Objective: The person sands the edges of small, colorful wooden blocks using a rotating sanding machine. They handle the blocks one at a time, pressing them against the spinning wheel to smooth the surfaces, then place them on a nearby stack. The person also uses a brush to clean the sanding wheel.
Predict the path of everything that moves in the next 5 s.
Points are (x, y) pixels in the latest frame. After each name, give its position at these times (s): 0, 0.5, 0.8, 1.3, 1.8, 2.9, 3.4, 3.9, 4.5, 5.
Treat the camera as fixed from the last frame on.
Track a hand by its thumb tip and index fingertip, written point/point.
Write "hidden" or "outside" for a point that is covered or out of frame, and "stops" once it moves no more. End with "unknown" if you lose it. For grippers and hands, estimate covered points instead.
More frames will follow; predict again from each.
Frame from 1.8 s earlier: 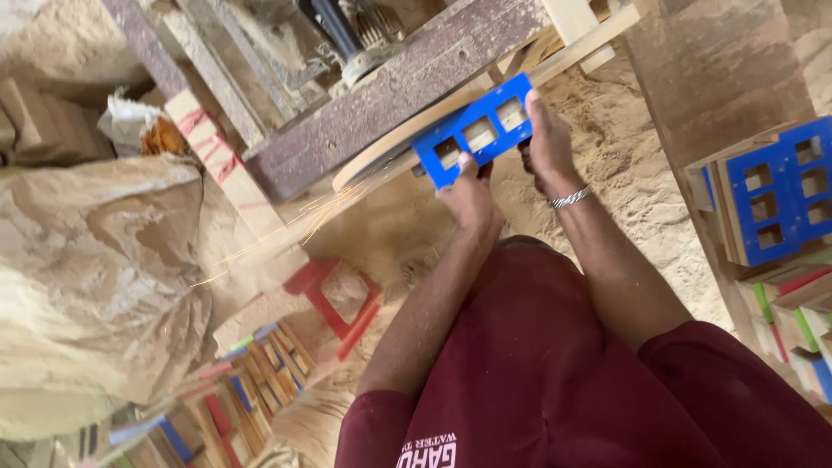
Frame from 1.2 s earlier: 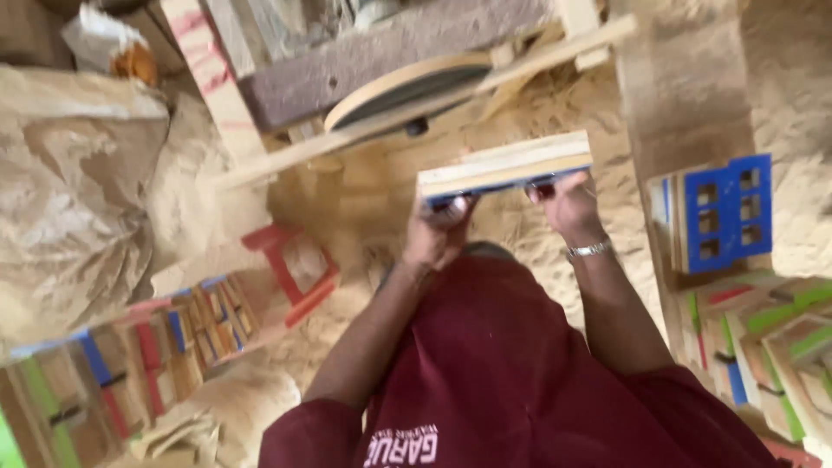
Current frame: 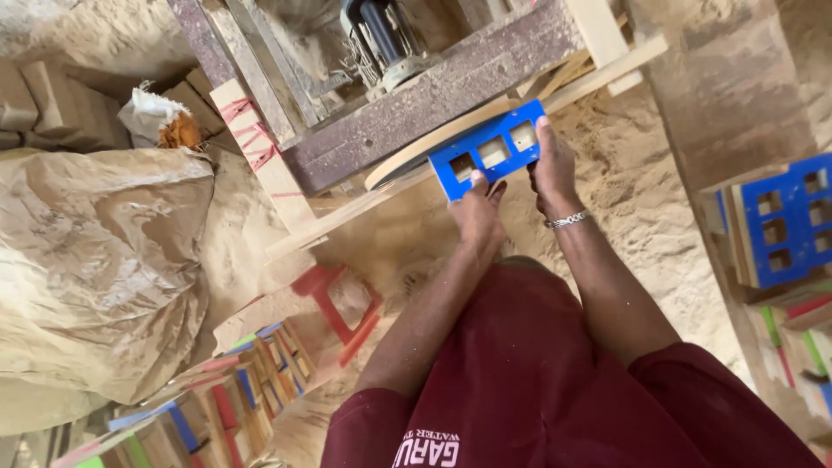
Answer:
blue-faced wooden block with three square holes: (490, 151) (544, 183) (533, 274) (433, 243) (426, 217) (558, 214) (486, 295) (423, 238) (409, 177) (447, 140)
left hand: (475, 176)/(467, 168) (496, 209)/(484, 200) (495, 261)/(486, 231) (416, 213)/(435, 210) (413, 196)/(423, 197) (518, 192)/(500, 183) (439, 260)/(447, 257) (397, 217)/(408, 208) (396, 176)/(412, 175) (420, 160)/(436, 165)
right hand: (544, 122)/(527, 147) (577, 172)/(580, 161) (521, 261)/(536, 220) (452, 204)/(437, 222) (446, 185)/(440, 215) (545, 186)/(558, 182) (510, 267)/(530, 242) (471, 190)/(453, 199) (461, 148)/(450, 161) (486, 123)/(474, 136)

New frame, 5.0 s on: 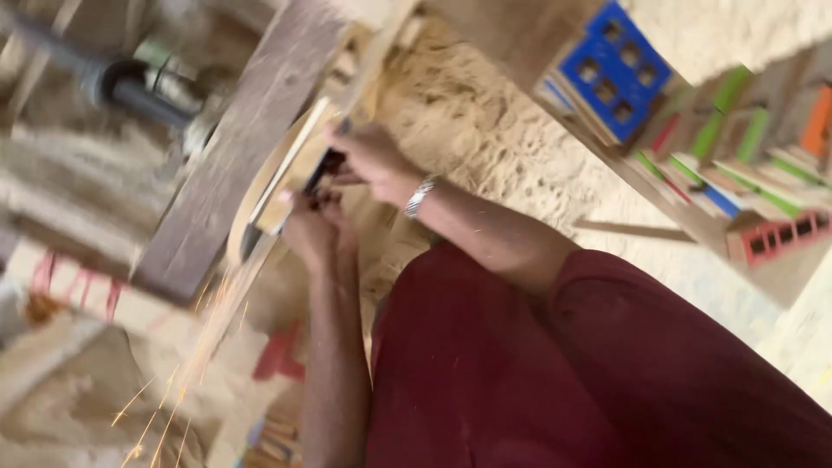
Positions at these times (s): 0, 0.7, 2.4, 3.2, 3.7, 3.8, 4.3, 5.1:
blue-faced wooden block with three square holes: (296, 169) (386, 57) hidden (683, 74) stops
green-faced wooden block with three square holes: outside outside outside (282, 365) (393, 215) (391, 222) (319, 204) (337, 196)
left hand: (304, 188)/(323, 184) (378, 93)/(390, 70) outside outside (371, 294)/(378, 292) (365, 294)/(371, 285) (301, 265)/(302, 259) (315, 234)/(312, 229)
right hand: (336, 125)/(335, 141) (511, 5)/(431, 41) (435, 281)/(420, 255) (412, 332)/(363, 309) (425, 266)/(400, 240) (422, 260)/(400, 242) (333, 203)/(333, 224) (343, 159)/(351, 187)

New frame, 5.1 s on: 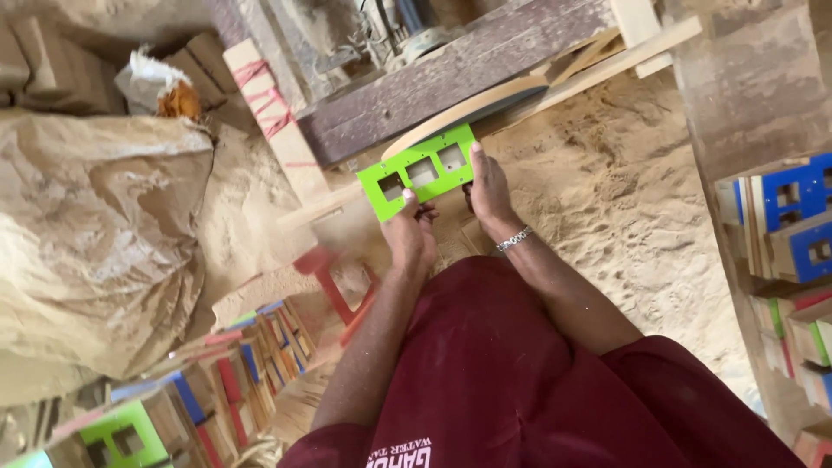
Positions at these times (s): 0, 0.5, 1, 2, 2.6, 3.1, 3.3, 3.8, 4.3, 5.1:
green-faced wooden block with three square holes: (420, 172) (473, 143) (530, 123) (596, 243) (434, 163) (463, 153) (489, 146) (551, 118) (660, 230) (601, 309)
left hand: (408, 190)/(406, 185) (454, 167)/(456, 166) (507, 147)/(506, 147) (535, 269)/(513, 226) (418, 181)/(421, 178) (452, 172)/(452, 169) (476, 167)/(475, 166) (530, 135)/(526, 135) (589, 252)/(569, 216) (522, 366)/(458, 274)
right hand: (478, 144)/(463, 172) (530, 120)/(512, 144) (587, 100)/(561, 121) (674, 254)/(614, 198) (486, 140)/(478, 165) (519, 129)/(506, 152) (546, 122)/(526, 139) (608, 93)/(591, 117) (705, 239)/(674, 183) (651, 306)/(641, 240)

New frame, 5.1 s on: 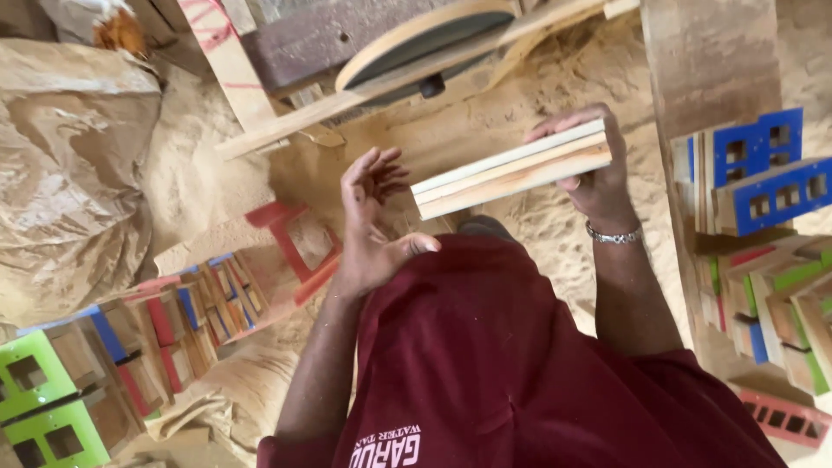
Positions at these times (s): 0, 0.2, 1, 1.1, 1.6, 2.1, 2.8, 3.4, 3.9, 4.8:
green-faced wooden block with three square holes: (512, 169) (557, 190) (502, 182) (492, 182) (426, 146) (387, 115) (424, 105) (446, 100) (480, 90) (558, 121)
left hand: (437, 247)/(381, 147) (477, 261)/(446, 181) (475, 232)/(450, 158) (467, 224)/(452, 163) (408, 137)/(417, 134) (367, 103)/(381, 110) (408, 90)/(413, 102) (431, 90)/(427, 100) (467, 77)/(467, 87) (577, 162)/(521, 108)
right hand: (569, 189)/(569, 129) (604, 185)/(594, 135) (531, 202)/(541, 150) (493, 206)/(514, 151) (447, 125)/(423, 136) (400, 90)/(391, 123) (439, 75)/(427, 110) (464, 71)/(451, 103) (500, 60)/(484, 89) (604, 110)/(552, 100)

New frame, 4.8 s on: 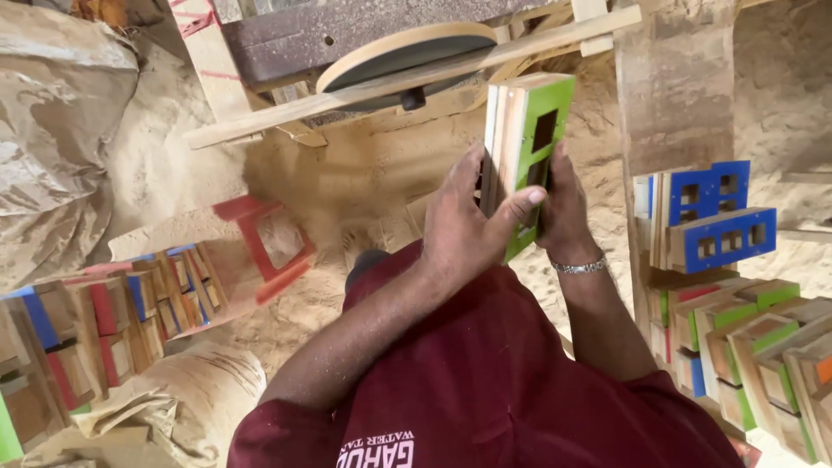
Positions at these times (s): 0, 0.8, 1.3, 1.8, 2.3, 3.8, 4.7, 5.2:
green-faced wooden block with three square holes: (526, 156) (442, 169) (387, 132) (411, 127) (450, 115) (328, 94) (370, 88) (418, 71)
left hand: (540, 196)/(492, 142) (425, 169)/(424, 151) (373, 122)/(381, 126) (397, 116)/(400, 122) (436, 99)/(435, 111) (310, 110)/(307, 101) (353, 105)/(351, 97) (400, 90)/(394, 83)
right hand: (569, 148)/(524, 135) (463, 155)/(447, 165) (401, 104)/(401, 135) (427, 102)/(420, 133) (466, 84)/(453, 113) (381, 75)/(372, 105) (431, 65)/(422, 101) (480, 51)/(458, 81)

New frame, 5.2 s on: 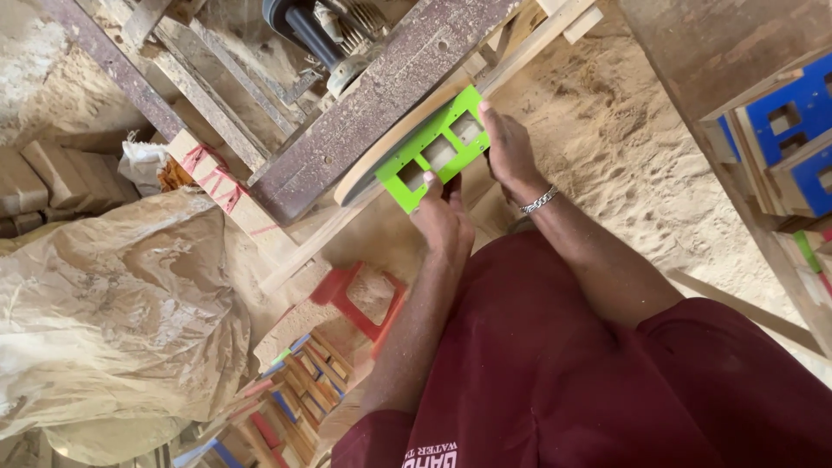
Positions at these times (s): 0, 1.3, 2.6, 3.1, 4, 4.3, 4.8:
green-faced wooden block with three square holes: (437, 149) (422, 204) (509, 216) (463, 255) (424, 205) (455, 186) (498, 144)
left hand: (429, 175)/(420, 166) (411, 233)/(409, 216) (477, 243)/(478, 224) (453, 256)/(448, 235) (410, 205)/(419, 203) (439, 185)/(443, 185) (483, 147)/(474, 149)
right hand: (488, 107)/(478, 135) (474, 174)/(459, 177) (546, 211)/(551, 173) (470, 252)/(459, 236) (423, 184)/(429, 209) (458, 162)/(457, 183) (506, 117)/(502, 148)

